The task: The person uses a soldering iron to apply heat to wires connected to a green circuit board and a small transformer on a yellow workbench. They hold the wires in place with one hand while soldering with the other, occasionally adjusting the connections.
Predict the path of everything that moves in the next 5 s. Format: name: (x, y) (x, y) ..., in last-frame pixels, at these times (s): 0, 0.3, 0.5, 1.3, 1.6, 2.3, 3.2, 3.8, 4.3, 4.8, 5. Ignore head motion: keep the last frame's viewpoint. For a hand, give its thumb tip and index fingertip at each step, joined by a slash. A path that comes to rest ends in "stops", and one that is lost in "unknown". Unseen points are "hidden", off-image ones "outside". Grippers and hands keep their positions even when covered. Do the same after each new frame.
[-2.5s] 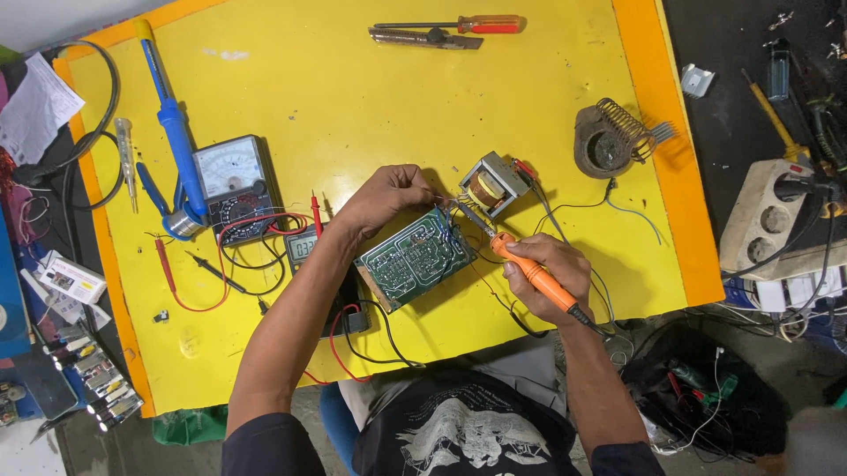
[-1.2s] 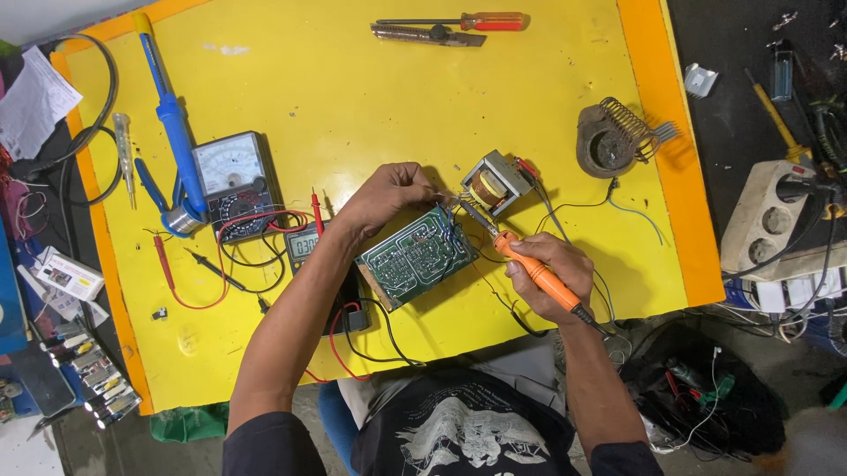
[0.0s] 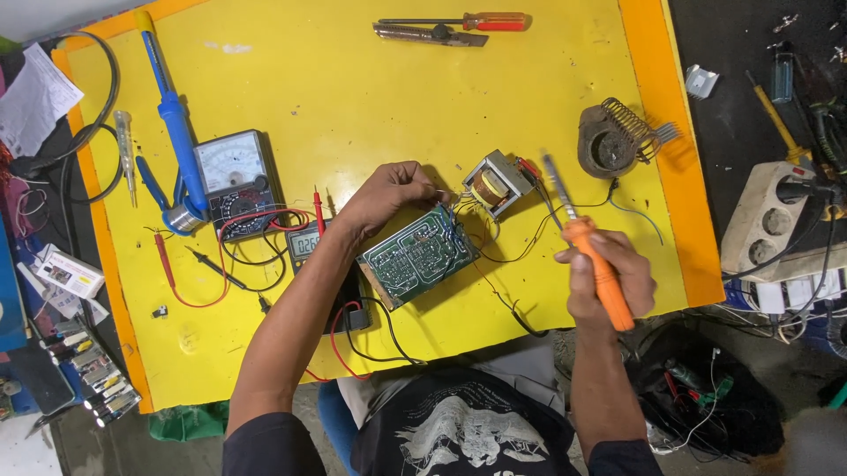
orange-handled soldering iron: (586, 247) (617, 243) (620, 246) (662, 246) (659, 251) (690, 262) (684, 249) (544, 256) (531, 251) stops
right hand: (580, 253)/(589, 242) (604, 246)/(615, 236) (622, 247)/(627, 234) (663, 244)/(674, 242) (650, 254)/(658, 250) (692, 265)/(702, 258) (702, 262)/(700, 251) (543, 255)/(544, 245) (527, 250)/(528, 242) stops

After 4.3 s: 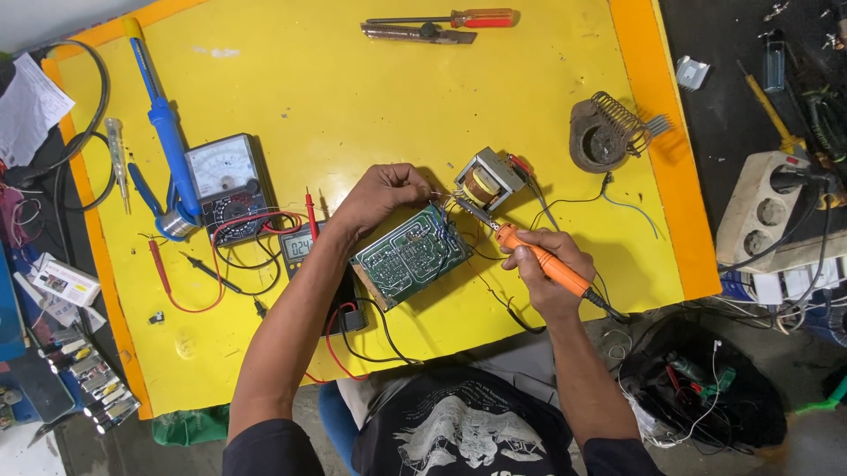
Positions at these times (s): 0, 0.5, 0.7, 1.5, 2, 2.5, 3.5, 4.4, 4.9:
orange-handled soldering iron: (523, 247) (519, 246) (518, 245) (517, 246) (531, 247) (530, 246) (520, 244) (526, 247) (549, 254)
left hand: (433, 195)/(432, 191) (431, 196)/(431, 192) (432, 197)/(433, 192) (427, 197)/(429, 193) (429, 193)/(429, 192) (431, 199)/(430, 195) (430, 199)/(432, 193) (430, 198)/(430, 193) (415, 192)/(410, 192)
right hand: (519, 246)/(519, 238) (515, 247)/(513, 238) (515, 246)/(513, 237) (516, 247)/(514, 239) (534, 248)/(531, 238) (525, 244)/(525, 235) (517, 241)/(516, 234) (526, 243)/(523, 234) (554, 255)/(550, 242)

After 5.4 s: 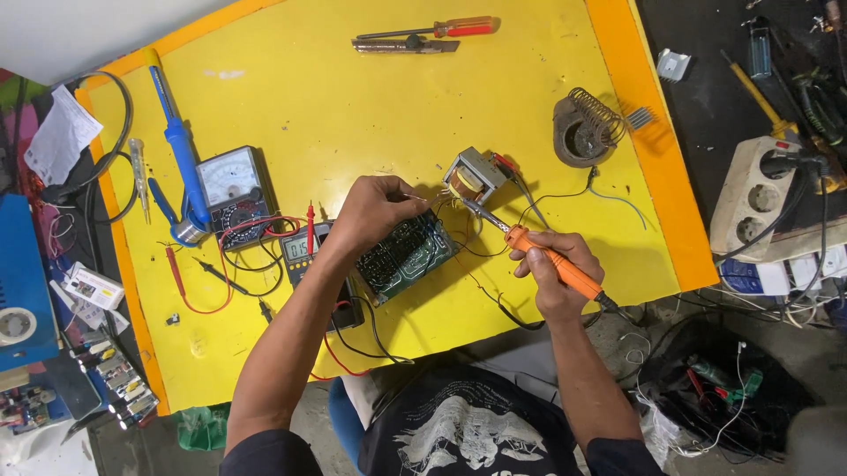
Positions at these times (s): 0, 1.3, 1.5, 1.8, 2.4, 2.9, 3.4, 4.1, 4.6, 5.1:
orange-handled soldering iron: (531, 247) (523, 205) (521, 211) (508, 214) (498, 208) (481, 192) (510, 175) (507, 174) (490, 171) (525, 197)
left hand: (430, 208)/(420, 204) (418, 186)/(415, 202) (430, 189)/(429, 193) (447, 195)/(436, 198) (447, 179)/(449, 194) (444, 187)/(440, 203) (434, 190)/(433, 205) (453, 208)/(451, 197) (445, 202)/(446, 192) (424, 203)/(421, 213)
right hand: (534, 248)/(531, 237) (506, 223)/(512, 201) (502, 234)/(510, 208) (490, 236)/(500, 211) (480, 235)/(490, 204) (462, 221)/(471, 190) (487, 205)/(498, 175) (481, 205)/(499, 173) (472, 199)/(485, 168) (505, 223)/(514, 195)

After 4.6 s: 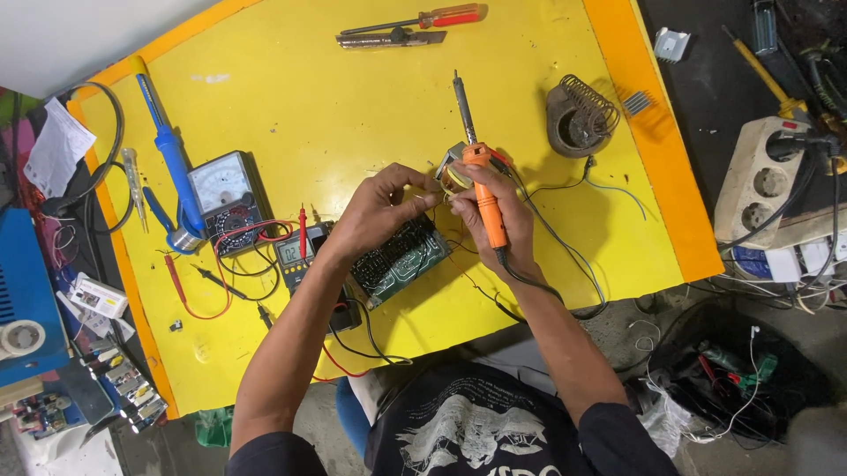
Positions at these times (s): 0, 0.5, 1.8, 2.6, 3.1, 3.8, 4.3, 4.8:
orange-handled soldering iron: (479, 169) (516, 194) (491, 259) (478, 250) (478, 251) (505, 257) (514, 260) (517, 262)
thin connecting wires: (438, 197) (421, 200) (419, 193) stops
left hand: (436, 202)/(436, 192) (415, 203)/(412, 213) (422, 192)/(424, 196) stops
right hand: (462, 199)/(473, 166) (497, 221)/(505, 193) (488, 270)/(476, 258) (475, 261)/(461, 249) (473, 263)/(462, 250) (505, 272)/(492, 257) (516, 277)/(502, 259) (518, 277)/(504, 260)

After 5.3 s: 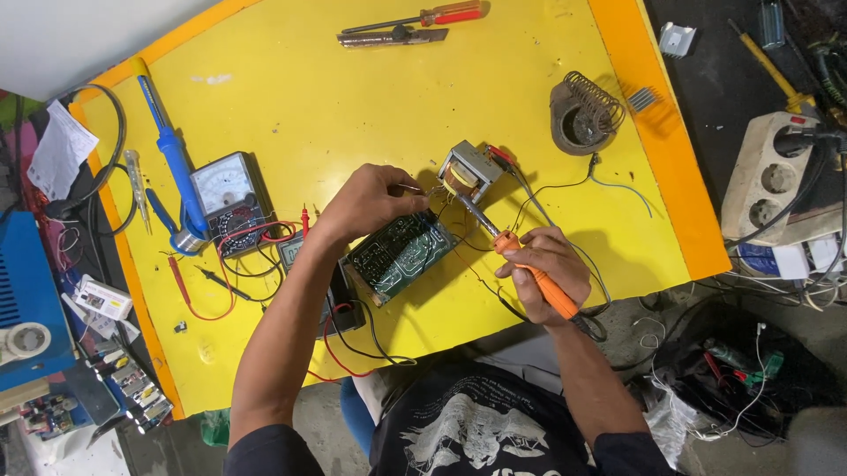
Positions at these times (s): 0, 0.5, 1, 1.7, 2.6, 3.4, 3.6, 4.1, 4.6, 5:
orange-handled soldering iron: (517, 254) (473, 190) (462, 192) (451, 193) (465, 194) (458, 191) (463, 185) (501, 185) (537, 232) (522, 247)
thin connecting wires: (426, 194) (440, 198) (437, 200) (428, 208) (439, 205) (437, 206) (438, 206) (436, 198) stops
left hand: (431, 205)/(422, 193) (439, 207)/(436, 199) (436, 205)/(435, 203) (432, 211)/(435, 208) (436, 217)/(441, 210) (432, 216)/(437, 206) (430, 213)/(436, 210) (426, 201)/(431, 199) (434, 198)/(432, 192) (428, 201)/(425, 192)
right hand: (517, 266)/(504, 251) (462, 209)/(460, 188) (444, 209)/(448, 192) (443, 206)/(436, 197) (450, 209)/(451, 194) (446, 209)/(444, 192) (450, 204)/(456, 177) (482, 209)/(491, 181) (524, 253)/(528, 231) (513, 264)/(510, 243)

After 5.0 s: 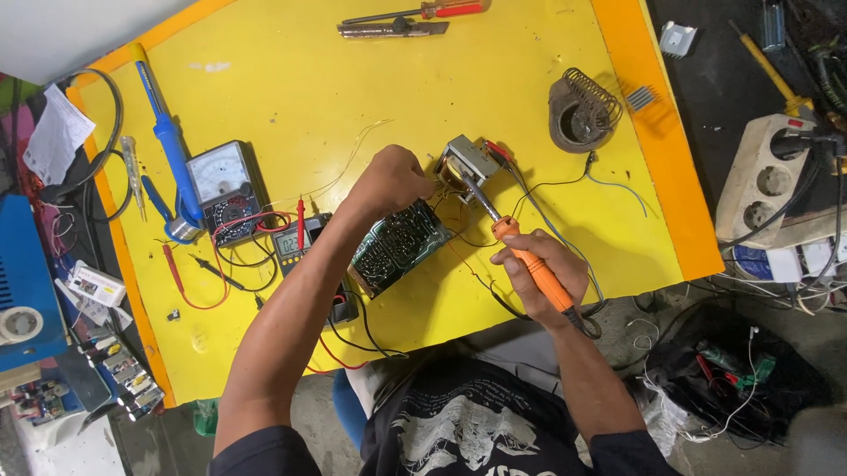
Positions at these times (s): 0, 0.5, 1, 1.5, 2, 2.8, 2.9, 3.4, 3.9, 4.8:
orange-handled soldering iron: (516, 242) (504, 245) (489, 241) (488, 238) (485, 237) (486, 237) (486, 237) (504, 244) (593, 243) (657, 194)
right hand: (506, 259)/(504, 238) (493, 256)/(486, 244) (482, 246)/(475, 240) (483, 243)/(476, 237) (481, 245)/(473, 237) (482, 240)/(474, 233) (482, 241)/(475, 234) (503, 250)/(496, 242) (601, 260)/(594, 242) (666, 203)/(669, 188)

